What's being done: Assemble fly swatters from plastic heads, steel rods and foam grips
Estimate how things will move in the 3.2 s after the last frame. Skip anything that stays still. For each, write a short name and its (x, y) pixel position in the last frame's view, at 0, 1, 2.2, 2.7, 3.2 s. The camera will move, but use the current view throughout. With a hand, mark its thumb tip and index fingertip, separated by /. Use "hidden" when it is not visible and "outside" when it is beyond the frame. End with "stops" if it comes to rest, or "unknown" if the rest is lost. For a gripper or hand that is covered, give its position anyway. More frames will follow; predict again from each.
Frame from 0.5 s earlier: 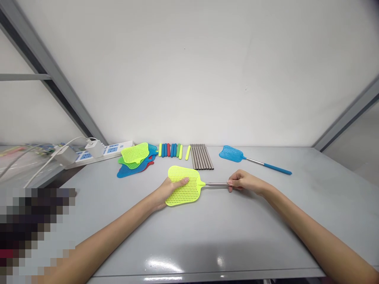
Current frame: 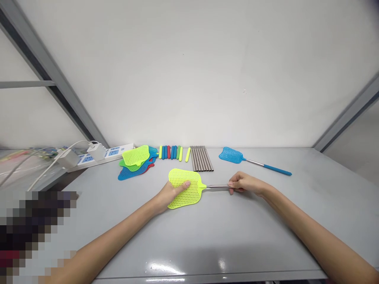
neon yellow swatter head: (185, 189) (184, 187) (184, 182) stops
left hand: (191, 182)/(194, 181) (191, 183)/(191, 180) (189, 175)/(190, 176) (187, 174)/(189, 176) (186, 172)/(189, 175)
right hand: (228, 185)/(234, 195) (225, 189)/(234, 198) (223, 188)/(229, 200) stops

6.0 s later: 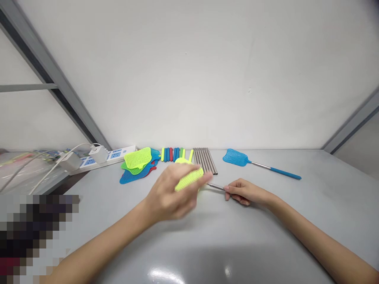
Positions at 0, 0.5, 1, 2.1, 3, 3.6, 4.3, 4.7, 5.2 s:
neon yellow swatter head: hidden (261, 133) (286, 177) (283, 173) (282, 172) (285, 174) (284, 180) (281, 178) (280, 175)
steel rod: (220, 188) (236, 170) (228, 183) (228, 185) (227, 184) (228, 181) (230, 177) stops
neon yellow foam grip: (191, 155) (191, 155) (189, 155) (195, 152) (194, 155) (200, 155) (201, 184) (203, 186) (198, 182)
right hand: (225, 187)/(228, 200) (239, 164)/(236, 168) (230, 176)/(223, 181) (229, 178)/(220, 184) (228, 178)/(220, 184) (231, 176)/(223, 177) (232, 175)/(227, 174) (230, 177)/(224, 174) (233, 173)/(227, 174)

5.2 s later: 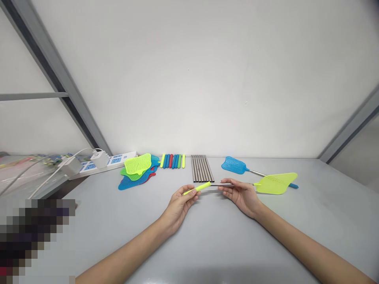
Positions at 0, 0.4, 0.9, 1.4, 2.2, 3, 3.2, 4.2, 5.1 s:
neon yellow swatter head: (277, 184) (278, 185) (277, 181) (274, 174) (272, 175) (267, 171) stops
neon yellow foam grip: (197, 189) (195, 187) (197, 191) (201, 196) (203, 197) (205, 204) stops
left hand: (197, 192)/(194, 187) (194, 190)/(192, 187) (197, 191)/(198, 190) (203, 195)/(204, 197) (204, 195)/(204, 206) (208, 201)/(208, 211) (209, 203)/(209, 212) (209, 205)/(206, 218) (208, 205)/(207, 219)
right hand: (232, 181)/(226, 181) (234, 179)/(228, 179) (234, 179)/(228, 180) (232, 181)/(227, 184) (233, 180)/(228, 184) (233, 180)/(226, 184) (233, 180)/(226, 185) (232, 181)/(225, 187) (229, 183)/(223, 191)

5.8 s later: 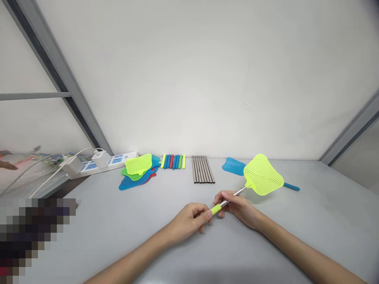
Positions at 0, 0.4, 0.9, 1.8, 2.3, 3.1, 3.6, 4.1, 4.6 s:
neon yellow swatter head: (262, 175) (261, 175) (261, 175) (260, 174) (243, 168) (201, 151) (137, 177) (138, 190) (140, 207)
steel rod: (231, 198) (231, 197) (230, 196) (229, 195) (226, 199) (210, 197) (182, 194) (187, 199) (183, 214)
neon yellow foam grip: (209, 214) (209, 213) (208, 212) (207, 212) (210, 238) (221, 241) (212, 205) (217, 207) (215, 221)
left hand: (212, 212)/(210, 226) (213, 212)/(209, 224) (211, 208)/(210, 224) (212, 209)/(209, 225) (219, 221)/(215, 238) (220, 222)/(220, 213) (197, 190)/(198, 200) (176, 178)/(178, 186) (177, 195)/(172, 210)
right hand: (223, 193)/(217, 205) (224, 193)/(218, 204) (224, 191)/(219, 201) (223, 193)/(218, 200) (219, 194)/(212, 206) (217, 202)/(211, 218) (216, 207)/(211, 215) (219, 208)/(222, 222) (215, 210)/(219, 238)

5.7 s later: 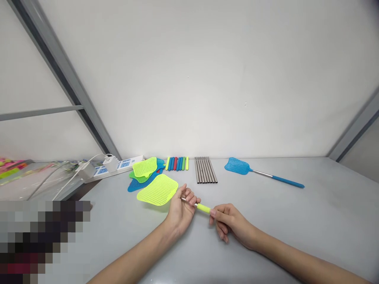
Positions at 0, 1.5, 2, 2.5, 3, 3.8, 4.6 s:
neon yellow swatter head: (158, 191) (162, 194) (160, 196) (161, 189) (163, 186) (166, 183) (167, 182)
steel rod: (189, 202) (193, 203) (194, 204) (193, 200) (193, 198) (199, 197) (199, 198)
neon yellow foam grip: (211, 211) (216, 212) (217, 213) (216, 211) (214, 209) (220, 209) (221, 212)
left hand: (188, 185)/(185, 197) (177, 190)/(185, 198) (178, 191)/(187, 199) (178, 187)/(188, 195) (188, 189)/(197, 196) (198, 189)/(205, 194) (197, 189)/(205, 194)
right hand: (211, 212)/(211, 227) (214, 206)/(216, 225) (215, 206)/(219, 226) (214, 204)/(216, 223) (215, 204)/(213, 220) (218, 204)/(217, 216) (216, 209)/(214, 219)

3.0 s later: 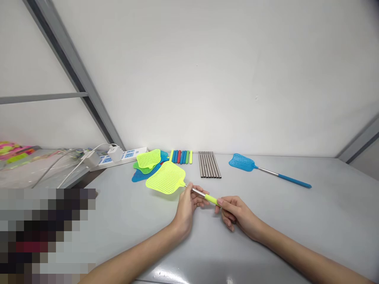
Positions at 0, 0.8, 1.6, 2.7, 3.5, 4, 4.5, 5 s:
neon yellow swatter head: (167, 178) (171, 175) (171, 174) (164, 194) (160, 217) (160, 221) (159, 217) (164, 209)
steel rod: (197, 192) (204, 191) (203, 192) (205, 201) (211, 215) (211, 213) (211, 211) (211, 209)
neon yellow foam grip: (219, 204) (224, 203) (225, 207) (222, 204) (227, 214) (226, 218) (224, 216) (227, 208)
left hand: (193, 182)/(201, 189) (202, 183)/(209, 188) (202, 183)/(209, 188) (212, 205)/(207, 207) (211, 212)/(205, 225) (215, 216)/(207, 233) (214, 213)/(206, 230) (213, 209)/(205, 220)
right hand: (219, 198)/(217, 214) (222, 198)/(221, 211) (220, 203)/(217, 213) (221, 203)/(221, 213) (223, 214)/(241, 219) (220, 221)/(239, 225) (220, 215)/(231, 225) (224, 207)/(237, 217)

